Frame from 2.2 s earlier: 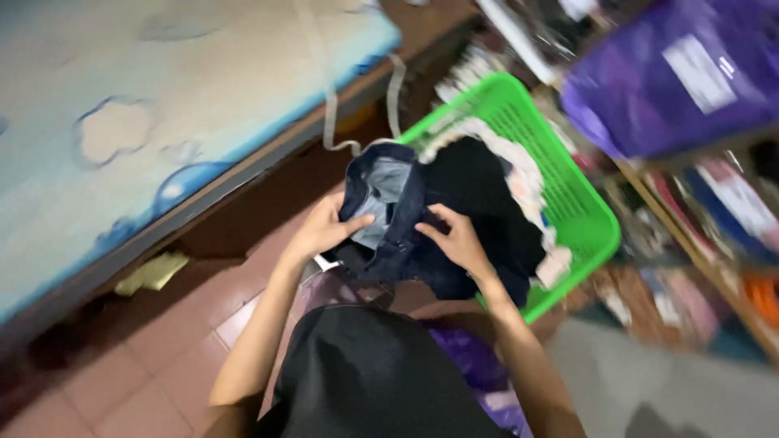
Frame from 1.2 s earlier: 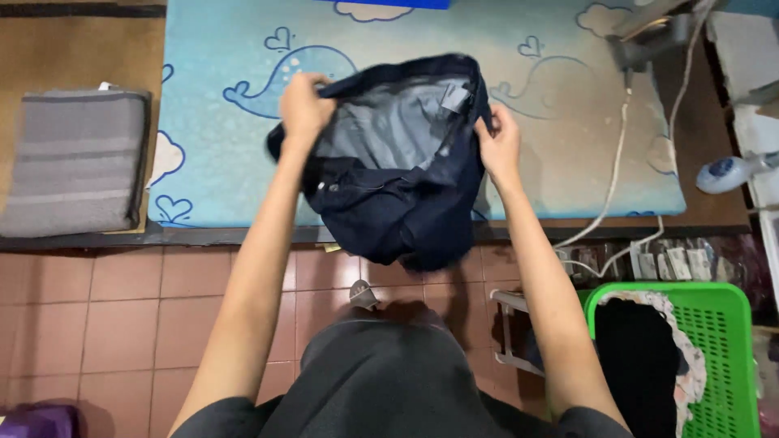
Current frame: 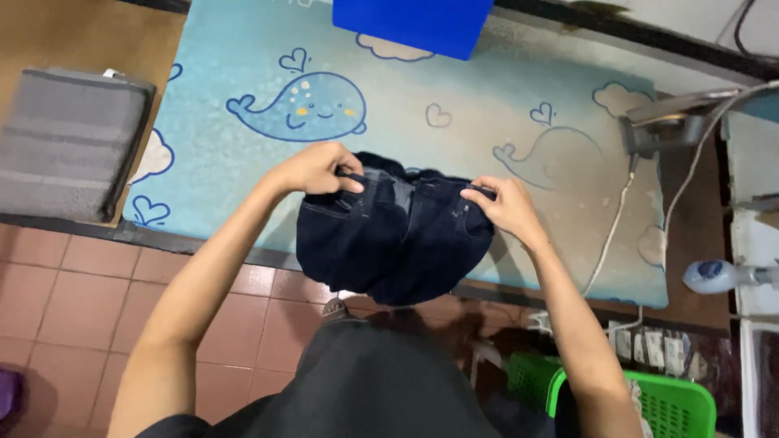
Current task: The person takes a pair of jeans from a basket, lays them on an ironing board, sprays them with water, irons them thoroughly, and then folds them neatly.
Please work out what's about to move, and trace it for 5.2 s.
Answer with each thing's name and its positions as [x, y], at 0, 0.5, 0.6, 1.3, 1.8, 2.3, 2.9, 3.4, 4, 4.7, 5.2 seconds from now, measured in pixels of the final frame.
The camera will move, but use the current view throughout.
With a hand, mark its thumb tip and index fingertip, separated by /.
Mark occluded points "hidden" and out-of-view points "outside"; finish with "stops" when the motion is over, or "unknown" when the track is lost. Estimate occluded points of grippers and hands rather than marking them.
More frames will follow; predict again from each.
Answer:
dark blue jeans: [396, 229] [401, 266] [398, 273] [450, 297] [469, 317] [473, 338] [502, 358] [521, 352] [523, 367] [401, 204] [285, 145]
left hand: [361, 191]/[359, 187] [401, 238]/[394, 236] [404, 245]/[400, 244] [449, 304]/[444, 297] [477, 338]/[473, 335] [454, 297]/[455, 258] [442, 335]/[461, 309] [464, 328]/[451, 307] [468, 370]/[456, 349] [279, 109]/[270, 96] [145, 10]/[140, 19]
right hand: [462, 193]/[468, 196] [424, 243]/[435, 238] [419, 252]/[430, 240] [459, 323]/[468, 296] [467, 341]/[479, 307] [504, 378]/[503, 357] [581, 372]/[587, 358] [615, 349]/[625, 337] [616, 370]/[642, 360] [487, 59]/[497, 20] outside

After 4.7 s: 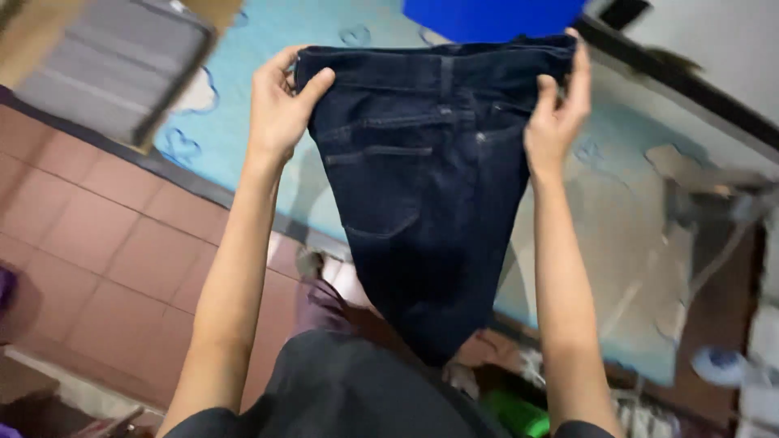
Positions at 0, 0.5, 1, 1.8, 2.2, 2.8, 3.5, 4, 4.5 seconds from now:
dark blue jeans: [426, 195] [323, 117] [322, 120] [317, 141] [323, 155] [328, 152] [323, 166] [358, 204] [415, 173]
left hand: [331, 69]/[326, 54] outside [245, 58]/[239, 68] [265, 209]/[259, 214] [300, 215]/[290, 216] [306, 248]/[289, 242] [325, 285]/[309, 266] [349, 331]/[346, 323] [473, 317]/[466, 306]
right hand: [550, 72]/[572, 36] outside [381, 43]/[393, 54] [376, 229]/[386, 233] [398, 228]/[403, 231] [397, 272]/[409, 277] [373, 318]/[390, 297] [441, 338]/[445, 311] [579, 252]/[590, 236]

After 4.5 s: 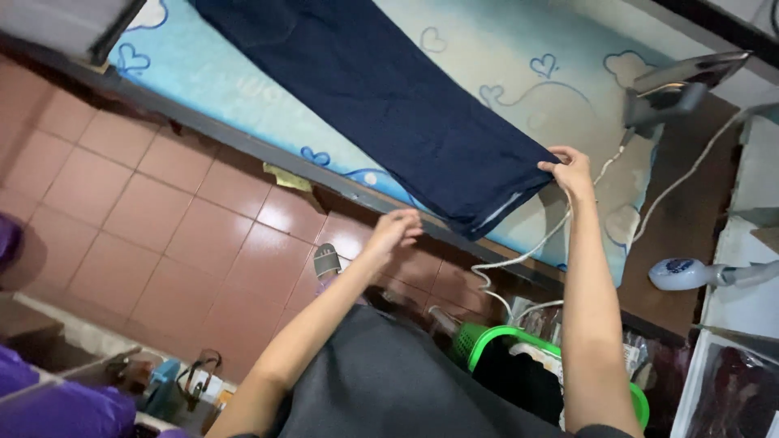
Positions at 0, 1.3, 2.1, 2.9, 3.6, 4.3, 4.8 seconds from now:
dark blue jeans: [371, 91] [359, 99] [375, 84] [374, 97] [371, 78] [369, 109] [371, 110]
left hand: [419, 218]/[416, 213] [252, 91]/[234, 94] [460, 209]/[474, 160] [488, 199]/[502, 182] [470, 152]/[465, 131] [249, 72]/[237, 75] [222, 99]/[213, 92]
right hand: [535, 164]/[547, 148] [535, 161]/[543, 171] [540, 168]/[548, 191] [531, 200]/[539, 211] [470, 110]/[476, 104] [365, 68]/[394, 79] [220, 20]/[226, 10]

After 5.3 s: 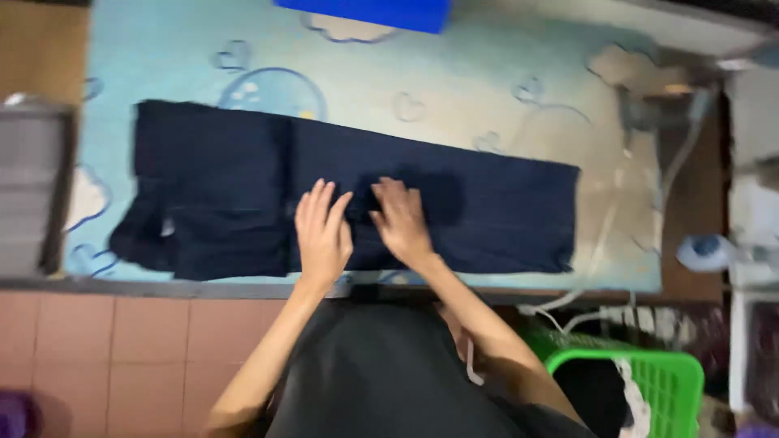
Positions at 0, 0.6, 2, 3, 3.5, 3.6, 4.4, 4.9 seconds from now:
translucent spray bottle with blue label: [721, 253] [721, 253] [721, 253] [721, 253] [720, 255] [723, 255] [563, 300] [489, 284]
left hand: [337, 214]/[350, 193] [542, 224]/[549, 198] [535, 203]/[540, 182] [575, 240]/[574, 209] [610, 250]/[591, 209] [604, 249]/[585, 208] [441, 272]/[424, 242] [405, 299]/[394, 267]
right hand: [372, 210]/[373, 186] [573, 265]/[589, 265] [547, 217]/[555, 195] [638, 242]/[664, 225] [735, 243]/outside [745, 242]/outside [567, 254]/[564, 266] [473, 243]/[473, 250]

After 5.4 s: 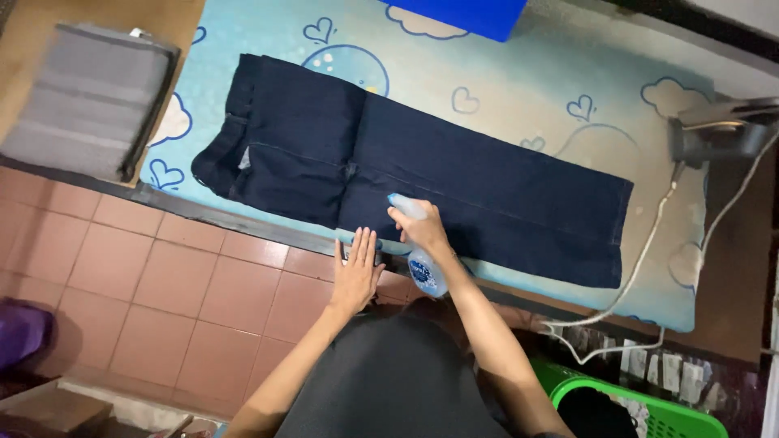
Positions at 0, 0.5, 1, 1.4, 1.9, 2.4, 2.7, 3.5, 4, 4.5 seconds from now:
translucent spray bottle with blue label: [421, 251] [520, 291] [632, 325] outside [764, 299] [754, 303] stops
gray corded clothes iron: [721, 134] [721, 134] [721, 134] [721, 134] [721, 134] [721, 134] [758, 111] [604, 208] [599, 251] [608, 207]
left hand: [386, 264]/[376, 233] [426, 237]/[423, 217] [569, 266]/[582, 238] [613, 271]/[614, 235] [614, 275]/[616, 234] [564, 236]/[576, 215] [506, 206]/[502, 183] [459, 191]/[460, 163] [493, 213]/[500, 184] [494, 215]/[502, 185]
right hand: [387, 209]/[396, 225] [525, 244]/[520, 250] [659, 286]/[654, 287] outside outside [684, 173]/[729, 173] [755, 113]/[752, 121] [617, 184]/[625, 201] [610, 229]/[612, 252] [624, 178]/[624, 196]

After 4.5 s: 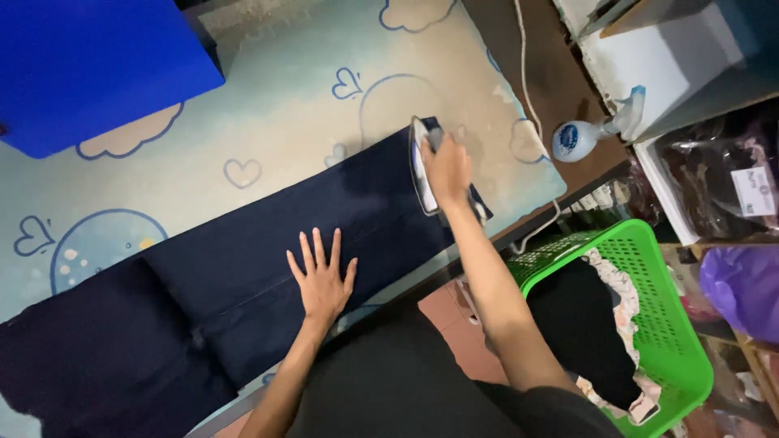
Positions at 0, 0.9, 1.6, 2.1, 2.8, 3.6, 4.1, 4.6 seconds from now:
gray corded clothes iron: [435, 167] [423, 171] [422, 181] [312, 267] [372, 224] [430, 170] [431, 168] [354, 266]
left hand: [356, 259]/[339, 230] [356, 260]/[338, 229] [289, 298]/[266, 276] [283, 298]/[255, 279] [257, 277]/[250, 258] [249, 249]/[215, 229] [275, 257]/[253, 239] [290, 334]/[257, 333]
right hand: [425, 137]/[438, 148] [407, 148]/[428, 159] [411, 157]/[432, 159] [284, 260]/[308, 250] [344, 207]/[374, 201] [426, 140]/[447, 148] [424, 143]/[443, 148] [344, 290]/[344, 264]

